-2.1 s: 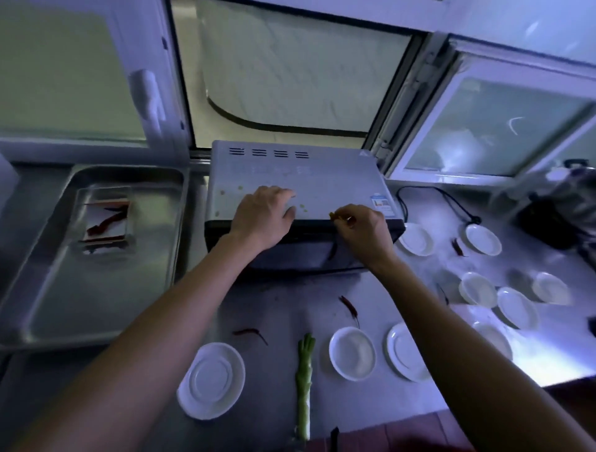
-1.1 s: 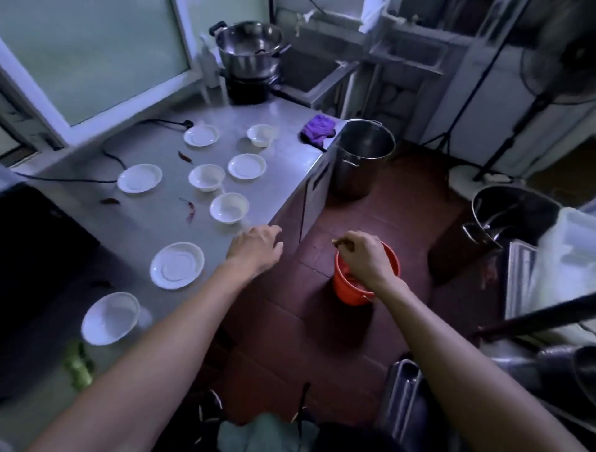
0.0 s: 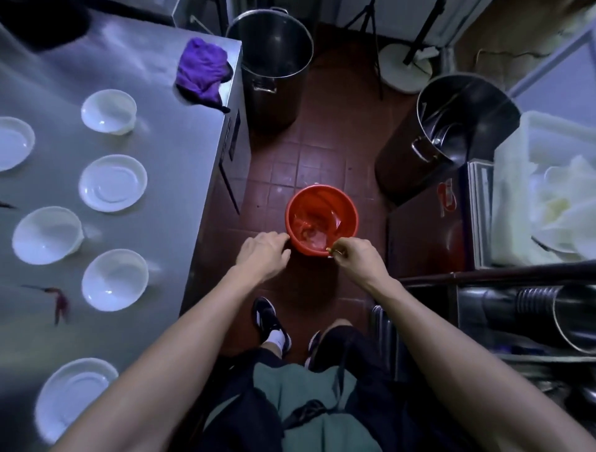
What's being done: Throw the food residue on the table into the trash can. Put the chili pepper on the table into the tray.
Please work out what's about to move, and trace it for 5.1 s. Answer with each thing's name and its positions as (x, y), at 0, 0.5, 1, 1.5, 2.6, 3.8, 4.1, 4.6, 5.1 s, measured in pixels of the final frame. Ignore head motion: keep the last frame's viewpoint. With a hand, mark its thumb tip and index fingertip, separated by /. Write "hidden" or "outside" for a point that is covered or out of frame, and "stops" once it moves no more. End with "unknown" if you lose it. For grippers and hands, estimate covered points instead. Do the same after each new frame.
small food scrap: (329, 250) (351, 225) (357, 210) (332, 224) hidden hidden hidden hidden hidden
left hand: (290, 248)/(285, 235) (313, 224)/(309, 215) (333, 200)/(329, 195) (315, 208)/(314, 206) (313, 218)/(311, 217) (271, 159)/(259, 148) (202, 200)/(186, 187) (90, 322)/(68, 306) (24, 448)/(3, 436)
right hand: (336, 254)/(333, 254) (356, 227)/(354, 230) (360, 209)/(358, 212) (333, 223)/(333, 227) (330, 226)/(328, 224) (305, 160)/(293, 144) (246, 185)/(231, 169) (143, 278)/(124, 259) (64, 366)/(40, 356)

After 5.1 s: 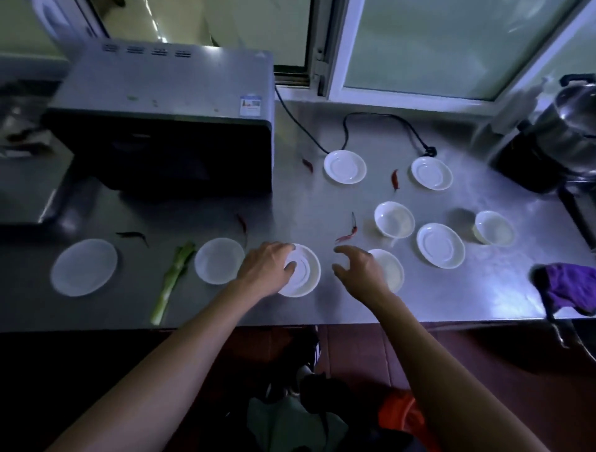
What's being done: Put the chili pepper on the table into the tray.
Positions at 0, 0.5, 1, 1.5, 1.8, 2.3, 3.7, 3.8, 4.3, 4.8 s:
dried red chili pepper: (348, 235) (348, 235) (334, 232) (287, 216) (280, 218) (284, 219) (120, 248) (86, 256) (14, 250) outside
dried red chili pepper: (242, 225) (242, 225) (242, 225) (243, 223) (245, 225) (247, 225) (75, 262) (36, 276) outside outside
left hand: (293, 261)/(294, 246) (294, 241)/(292, 232) (294, 229)/(293, 226) (242, 221)/(242, 222) (242, 225)/(241, 224) (243, 222)/(241, 229) (52, 274)/(65, 266) (12, 291)/(25, 281) outside outside
right hand: (336, 266)/(337, 249) (346, 239)/(341, 236) (349, 236)/(343, 235) (298, 221)/(295, 220) (289, 221)/(287, 219) (293, 222)/(290, 220) (128, 250)/(118, 247) (95, 261)/(83, 256) (29, 249)/(8, 250) outside

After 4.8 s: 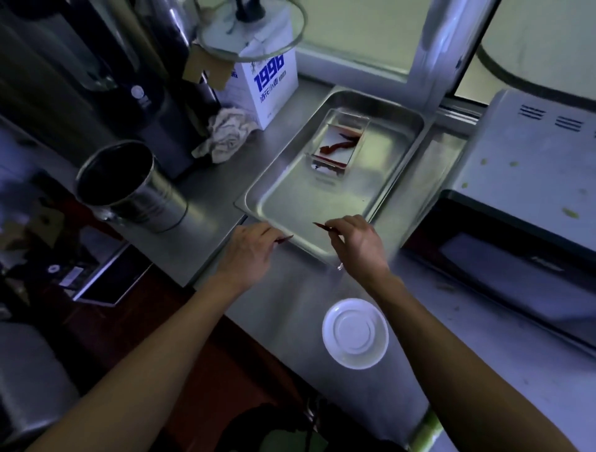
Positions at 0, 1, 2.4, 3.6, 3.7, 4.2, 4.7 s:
dried red chili pepper: (325, 227) (350, 160) (320, 139) hidden hidden hidden hidden
dried red chili pepper: (283, 240) (330, 138) hidden hidden hidden hidden hidden
left hand: (271, 246)/(281, 238) (321, 143)/(329, 138) (295, 144)/(304, 139) (324, 221)/(337, 213) (325, 244)/(340, 238) (355, 361)/(372, 356) (371, 371)/(384, 364)
right hand: (336, 235)/(331, 227) (358, 169)/(354, 160) (326, 140)/(325, 145) (354, 254)/(359, 241) (360, 282)/(369, 268) (388, 426)/(403, 409) outside/(413, 439)

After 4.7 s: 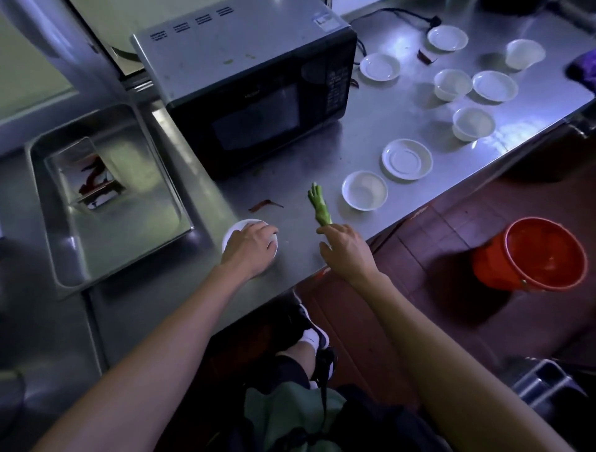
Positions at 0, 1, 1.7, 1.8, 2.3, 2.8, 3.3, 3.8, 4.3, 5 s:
long-stemmed dried red chili pepper: (264, 204) (273, 198) (404, 148) (418, 145) (431, 118) (415, 100) (419, 68) (414, 63) (409, 68) (392, 106)
curved dried red chili pepper: (425, 57) (425, 57) (425, 57) (425, 57) (425, 57) (425, 57) (425, 57) (423, 53) (409, 68) (398, 90)
left hand: (271, 239)/(274, 230) (268, 203)/(270, 200) (400, 149)/(403, 150) (414, 147)/(417, 146) (429, 118)/(430, 118) (411, 103)/(414, 101) (417, 68)/(417, 67) (413, 63)/(414, 63) (408, 69)/(408, 68) (390, 112)/(394, 105)
right hand: (325, 247)/(320, 233) (321, 201)/(315, 195) (452, 156)/(446, 147) (471, 153)/(464, 145) (481, 126)/(474, 121) (455, 96)/(448, 93) (448, 58)/(441, 56) (436, 52)/(432, 56) (425, 62)/(420, 64) (411, 86)/(405, 86)

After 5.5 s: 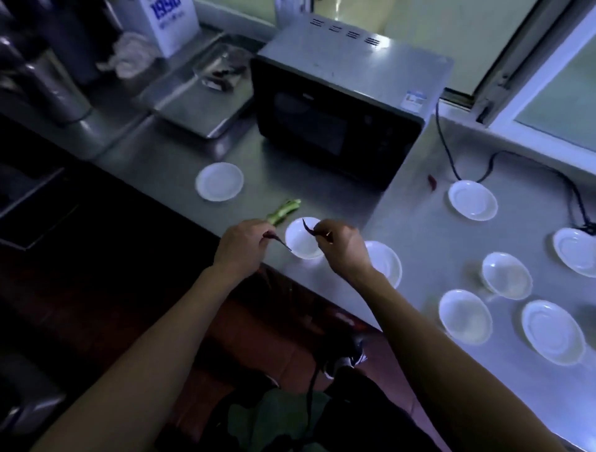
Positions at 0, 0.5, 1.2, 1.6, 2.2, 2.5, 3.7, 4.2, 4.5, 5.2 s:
long-stemmed dried red chili pepper: (272, 236) (132, 255) (123, 187) (148, 136) (174, 102) (177, 83) (219, 64) hidden hidden hidden
curved dried red chili pepper: (311, 230) (190, 236) (163, 174) (190, 132) (206, 103) (205, 91) (235, 72) (220, 55) (216, 64) hidden
left hand: (267, 241)/(274, 237) (124, 261)/(130, 250) (117, 192)/(124, 186) (142, 137)/(148, 137) (168, 104)/(175, 103) (173, 82)/(177, 82) (215, 61)/(221, 60) (200, 61)/(204, 60) (198, 63)/(202, 63) (191, 75)/(202, 72)
right hand: (320, 236)/(315, 235) (195, 242)/(189, 237) (170, 173)/(162, 171) (195, 130)/(184, 128) (209, 102)/(204, 98) (204, 89)/(203, 86) (232, 67)/(233, 66) (220, 54)/(218, 51) (218, 58)/(217, 57) (208, 74)/(213, 72)

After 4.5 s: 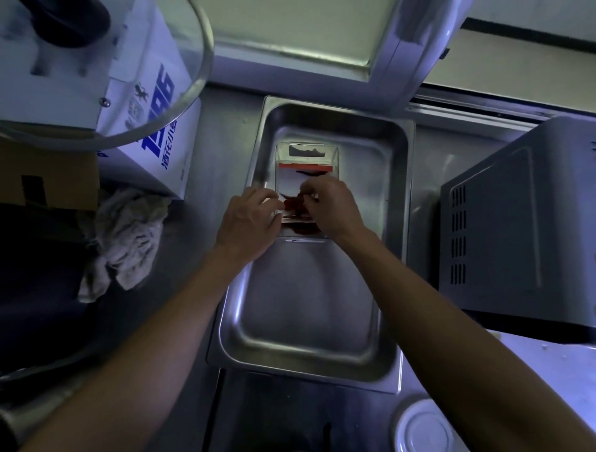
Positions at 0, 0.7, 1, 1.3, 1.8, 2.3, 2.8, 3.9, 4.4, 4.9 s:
left hand: (274, 216)/(278, 209) (317, 287)/(319, 258) (352, 337)/(354, 299) (410, 402)/(413, 355) outside outside outside outside outside outside
right hand: (311, 196)/(303, 191) (371, 295)/(370, 278) (402, 362)/(406, 333) (460, 432)/(467, 395) outside outside outside outside outside outside

